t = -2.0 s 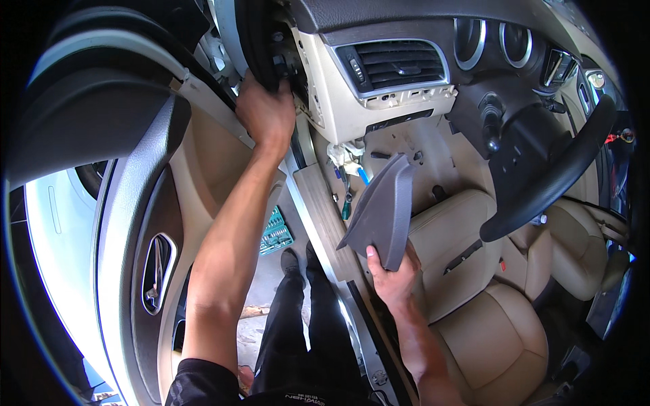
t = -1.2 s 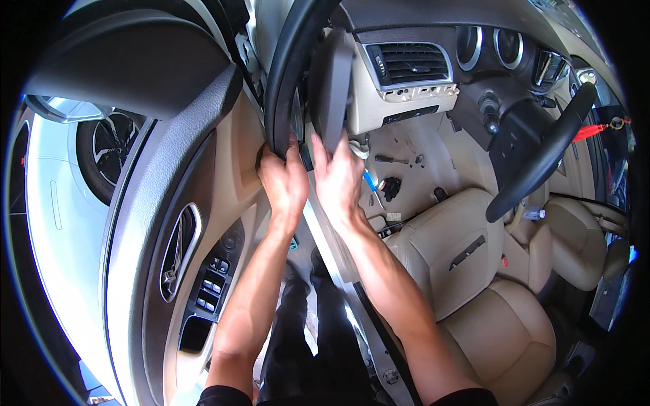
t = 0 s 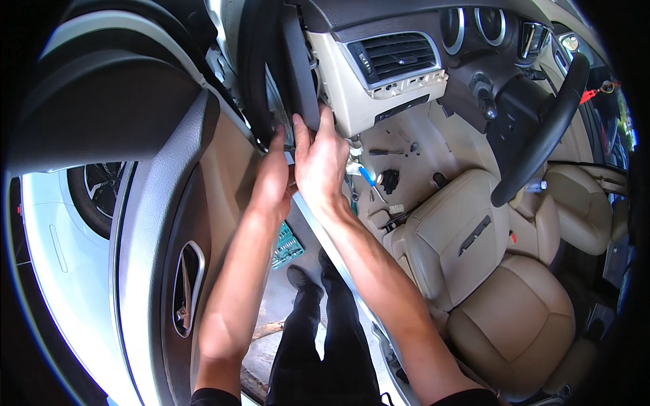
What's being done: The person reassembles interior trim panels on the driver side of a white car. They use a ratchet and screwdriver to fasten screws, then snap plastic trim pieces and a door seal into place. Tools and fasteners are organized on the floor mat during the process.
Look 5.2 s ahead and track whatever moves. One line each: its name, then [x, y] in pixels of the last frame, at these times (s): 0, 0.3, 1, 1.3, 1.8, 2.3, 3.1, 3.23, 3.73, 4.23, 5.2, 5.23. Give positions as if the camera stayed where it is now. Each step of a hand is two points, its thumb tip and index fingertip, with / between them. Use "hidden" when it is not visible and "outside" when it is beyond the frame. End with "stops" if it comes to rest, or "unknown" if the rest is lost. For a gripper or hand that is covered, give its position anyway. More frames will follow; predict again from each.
dark gray triangular trim panel: [299, 67] [298, 69] [306, 67] [304, 65] [308, 85] [298, 68] stops
silver trim strip: [474, 235] [474, 235] [474, 235] [474, 235] [474, 235] [474, 235] [476, 236] [474, 236] [403, 180] [417, 138] [414, 89] [415, 86]
left hand: [282, 129]/[303, 142] [291, 101]/[309, 104] [287, 71]/[308, 90] [286, 57]/[299, 81] [298, 97]/[302, 104] [291, 141]/[285, 131] [313, 200]/[316, 196] [318, 211]/[321, 210] [364, 180]/[352, 138] [389, 162]/[374, 122] [377, 103]/[357, 92] [376, 103]/[358, 95]
right hand: [299, 118]/[312, 110] [303, 134]/[322, 107] [447, 229]/[460, 216] [422, 225]/[442, 208] [425, 226]/[444, 210] [425, 225]/[444, 208] [467, 247]/[473, 249] [463, 245]/[467, 247] [429, 201]/[420, 193] [417, 149]/[420, 134] [417, 112]/[444, 83] [416, 113]/[444, 82]

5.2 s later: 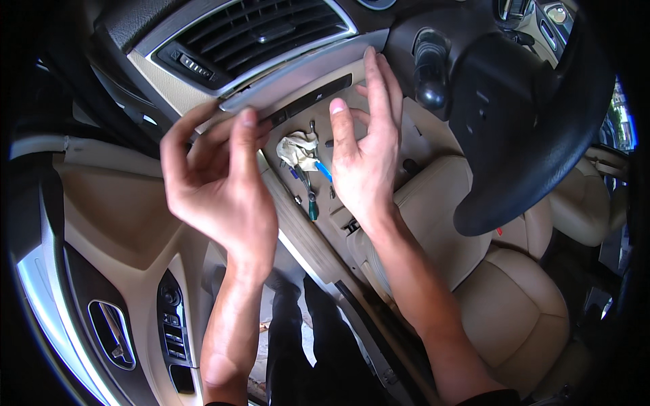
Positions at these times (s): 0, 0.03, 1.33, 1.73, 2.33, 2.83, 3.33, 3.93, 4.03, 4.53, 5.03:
black rubber door seal: [93, 106] [93, 106] [93, 106] [93, 106] [93, 106] [85, 89] [76, 95] [86, 70] [88, 82] [106, 67] [117, 54]
left hand: [245, 110]/[222, 100] [243, 110]/[223, 103] [282, 84]/[152, 92] [265, 89]/[146, 96] [144, 145]/[128, 139] unknown
right hand: [334, 103]/[374, 54] [332, 104]/[373, 54] [312, 92]/[380, 36] [295, 126]/[359, 54] [387, 223]/[388, 210] [387, 221]/[389, 207] [213, 205]/[220, 178] [163, 153]/[178, 137] [171, 158]/[184, 139] [170, 144]/[169, 121] [164, 127]/[160, 99]

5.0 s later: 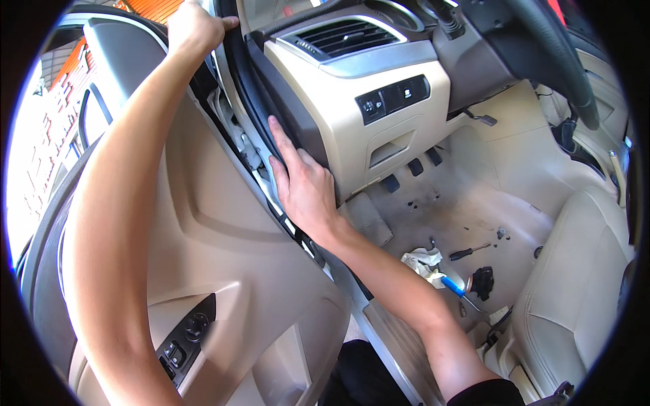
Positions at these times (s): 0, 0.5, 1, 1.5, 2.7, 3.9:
black rubber door seal: [250, 93] [259, 114] [275, 143] [277, 153] [280, 168] [306, 194]
left hand: [231, 21]/[198, 18] [237, 52]/[217, 60] [253, 81]/[241, 100] [250, 93]/[241, 111] [271, 129]/[263, 148] [288, 158]/[283, 173]
right hand: [277, 162]/[278, 118] [287, 179]/[281, 136] [299, 194]/[295, 158] [308, 210]/[297, 169] [319, 219]/[308, 192] [329, 235]/[353, 216]

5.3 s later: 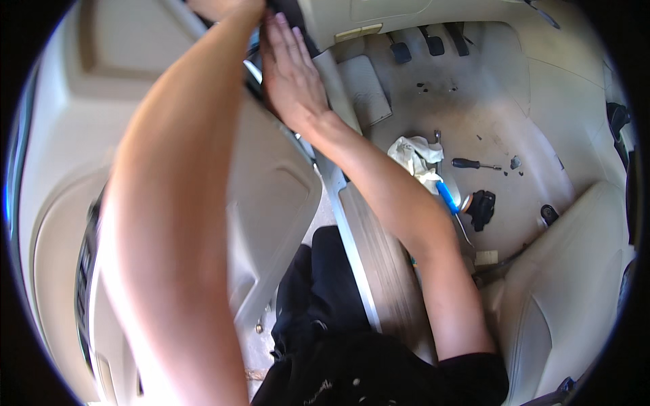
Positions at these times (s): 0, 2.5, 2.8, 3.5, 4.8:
black rubber door seal: [284, 20] [340, 119] stops
teal socket set case: hidden hidden [298, 280] [298, 280] [319, 281]
small ratchet wrench: hidden [417, 231] [417, 231] [403, 225] [323, 289]
right hand: [271, 64]/[270, 28] [338, 169]/[338, 149] [408, 189]/[417, 175] [411, 194]/[421, 193] [339, 288]/[343, 288]

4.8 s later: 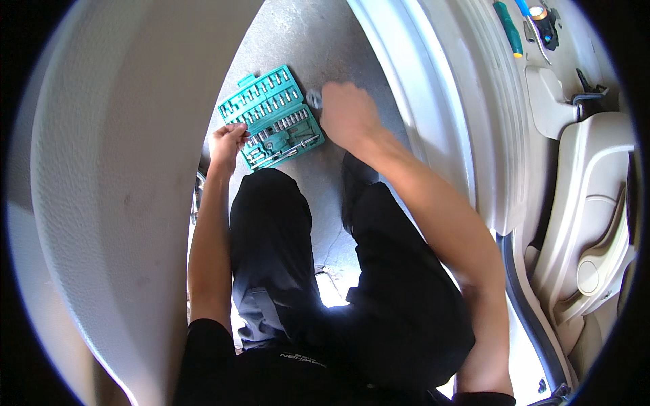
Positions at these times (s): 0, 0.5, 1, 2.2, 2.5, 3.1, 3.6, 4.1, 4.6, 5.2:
small ratchet wrench: [317, 99] [328, 153] [280, 145] [276, 141] [282, 143] stops
black-handled socket screwdriver: outside outside outside outside outside [414, 41] [287, 140] [306, 150] [300, 146] [294, 145]
left hand: [243, 124]/[245, 126] [245, 122]/[246, 127] [228, 123]/[228, 129] [226, 106]/[214, 112] [231, 107]/[218, 111] [228, 106]/[222, 112] [269, 118]/[287, 122] [259, 127]/[259, 129] [281, 133]/[275, 133] [279, 139]/[275, 135]
right hand: [324, 111]/[329, 111] [337, 152]/[338, 146] [284, 145]/[285, 141] [294, 139]/[294, 140] outside unknown

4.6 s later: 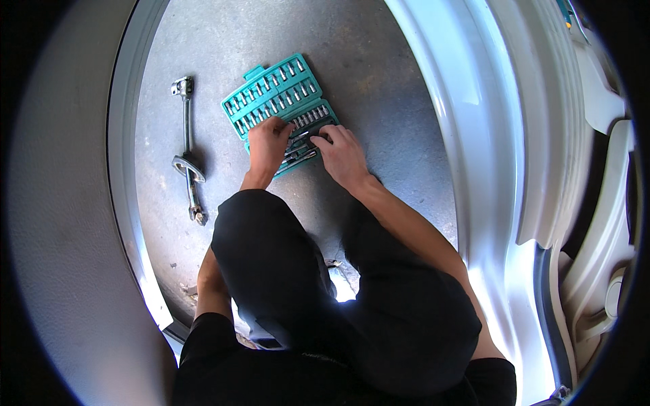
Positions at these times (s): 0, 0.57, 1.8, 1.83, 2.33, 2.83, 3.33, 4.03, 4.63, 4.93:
teal socket set case: [280, 114] [280, 114] [285, 117] [285, 116] [283, 116] [282, 116] [282, 117] [280, 151] [289, 159] [270, 114]
left hand: [290, 126]/[284, 126] [288, 133]/[284, 129] [227, 102]/[225, 103] [227, 101]/[225, 103] [222, 104]/[222, 101] [222, 104]/[222, 100] [222, 104]/[223, 99] [276, 164]/[267, 162] [286, 177]/[259, 148] [277, 148]/[253, 140]
right hand: [323, 145]/[315, 139] [318, 139]/[313, 136] [290, 138]/[290, 131] [289, 135]/[290, 130] [291, 136]/[298, 131] [284, 136]/[296, 135] [287, 129]/[296, 128] [308, 159]/[295, 115] [280, 145]/[279, 138] unknown

